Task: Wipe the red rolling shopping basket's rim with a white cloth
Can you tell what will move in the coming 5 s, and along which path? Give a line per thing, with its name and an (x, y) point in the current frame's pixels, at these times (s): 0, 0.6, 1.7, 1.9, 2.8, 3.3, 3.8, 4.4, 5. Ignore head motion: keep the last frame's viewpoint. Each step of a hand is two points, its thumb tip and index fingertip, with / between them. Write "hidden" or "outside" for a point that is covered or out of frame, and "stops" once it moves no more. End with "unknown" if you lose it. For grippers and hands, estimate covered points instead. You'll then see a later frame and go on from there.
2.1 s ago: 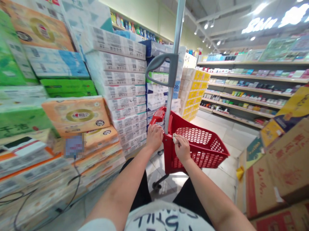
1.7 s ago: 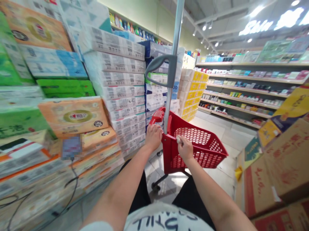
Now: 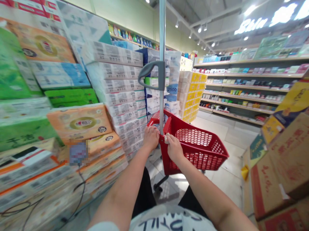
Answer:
red rolling shopping basket: (188, 145) (188, 147) (191, 146) (191, 146) (191, 145) (182, 137) (172, 136) (168, 135) (180, 138)
white cloth: (166, 139) (168, 141) (171, 126) (167, 123) (171, 137) (177, 144) (178, 142) (175, 133) (182, 134)
left hand: (158, 133)/(159, 133) (163, 136)/(164, 135) (166, 139)/(166, 141) (166, 139)/(166, 141) (162, 133)/(163, 134) (166, 136)/(165, 136) (166, 132)/(167, 128) (162, 129)/(163, 126) (168, 133)/(168, 137)
right hand: (171, 143)/(166, 136) (170, 144)/(167, 136) (170, 133)/(169, 124) (169, 132)/(167, 122) (174, 144)/(167, 137) (180, 148)/(174, 145) (182, 146)/(177, 137) (177, 130)/(172, 126) (183, 134)/(181, 133)

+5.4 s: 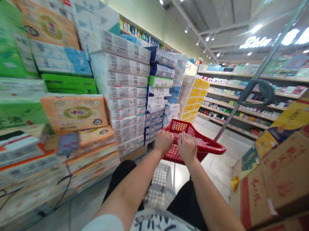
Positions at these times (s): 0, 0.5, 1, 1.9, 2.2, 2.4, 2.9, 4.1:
white cloth: (180, 139) (172, 139) (169, 141) (170, 141) (174, 139) (173, 138) (172, 136) (175, 137)
left hand: (172, 134)/(170, 139) (170, 135)/(168, 139) (167, 135)/(165, 139) (168, 137)/(167, 138) (169, 142)/(169, 136) (168, 141)/(169, 136) (167, 141)/(168, 137) (165, 141)/(166, 136)
right hand: (180, 138)/(178, 135) (171, 137)/(170, 137) (169, 139)/(168, 136) (173, 140)/(172, 135) (177, 139)/(176, 133) (174, 135)/(174, 135) (173, 134)/(174, 137) (178, 133)/(178, 137)

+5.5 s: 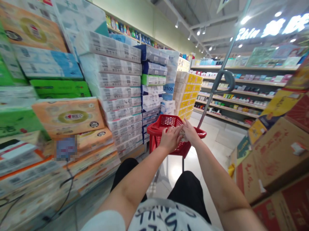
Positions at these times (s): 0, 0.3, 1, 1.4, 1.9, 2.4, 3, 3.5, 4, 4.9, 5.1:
white cloth: (182, 133) (182, 134) (173, 142) (162, 145) (164, 146) (163, 144) (158, 145) (160, 148) (158, 147) (158, 148) (161, 145)
left hand: (182, 137)/(183, 127) (177, 134)/(178, 127) (176, 136)/(176, 127) (167, 126)/(163, 130) (165, 126)/(162, 125) (159, 122)/(157, 122) (160, 128)/(159, 130) (167, 132)/(163, 130) (168, 131)/(160, 135) (168, 131)/(161, 134) (168, 132)/(162, 133)

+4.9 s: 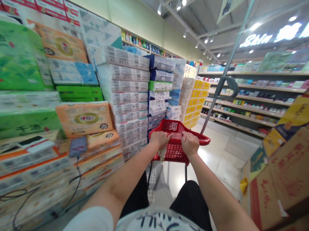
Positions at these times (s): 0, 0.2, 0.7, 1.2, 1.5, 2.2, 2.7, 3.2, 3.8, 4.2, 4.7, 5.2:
white cloth: (162, 153) (165, 150) (163, 153) (162, 154) (159, 151) (158, 152) (170, 143) (164, 154) (172, 137) (171, 137) (167, 155) (170, 143)
left hand: (172, 136)/(166, 138) (172, 137)/(166, 138) (172, 135)/(166, 139) (171, 138)/(166, 137) (164, 143)/(166, 134) (166, 132)/(161, 137) (173, 139)/(169, 135) (175, 137)/(170, 130) (177, 138)/(172, 128) (176, 138)/(171, 129) (176, 135)/(171, 130) (176, 140)/(172, 132)

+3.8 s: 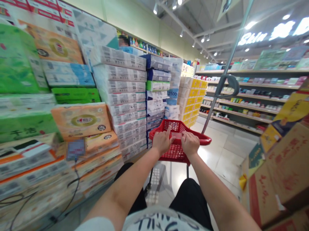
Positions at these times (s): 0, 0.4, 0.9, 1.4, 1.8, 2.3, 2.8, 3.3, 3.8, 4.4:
white cloth: (169, 136) (169, 136) (165, 154) (168, 142) (170, 141) (164, 154) (165, 155) (171, 143) (171, 135) (167, 150)
left hand: (174, 137)/(170, 126) (173, 136)/(168, 128) (174, 134)/(168, 129) (174, 138)/(169, 131) (176, 137)/(170, 129) (174, 134)/(169, 133) (175, 135)/(170, 132) (176, 140)/(172, 131) (178, 146)/(176, 132) (174, 135)/(170, 127)
right hand: (183, 135)/(182, 133) (182, 135)/(181, 132) (183, 135)/(181, 133) (182, 135)/(180, 133) (183, 136)/(181, 133) (183, 136)/(181, 133) (184, 137)/(182, 133) (180, 143)/(179, 136) stops

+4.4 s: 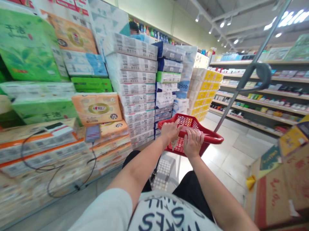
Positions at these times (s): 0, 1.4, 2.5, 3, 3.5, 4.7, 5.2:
white cloth: (174, 141) (170, 144) (170, 146) (186, 123) (180, 129) (192, 127) (180, 149)
left hand: (182, 127)/(179, 120) (180, 127)/(177, 123) (179, 129)/(177, 126) (178, 123)/(184, 117) (177, 124)/(174, 130) (177, 130)/(177, 129) (175, 132)/(177, 126)
right hand: (186, 136)/(187, 129) (185, 138)/(185, 130) (184, 138)/(185, 130) (184, 133)/(189, 122) (180, 127)/(180, 125) (178, 131)/(178, 125) (180, 131)/(178, 128)

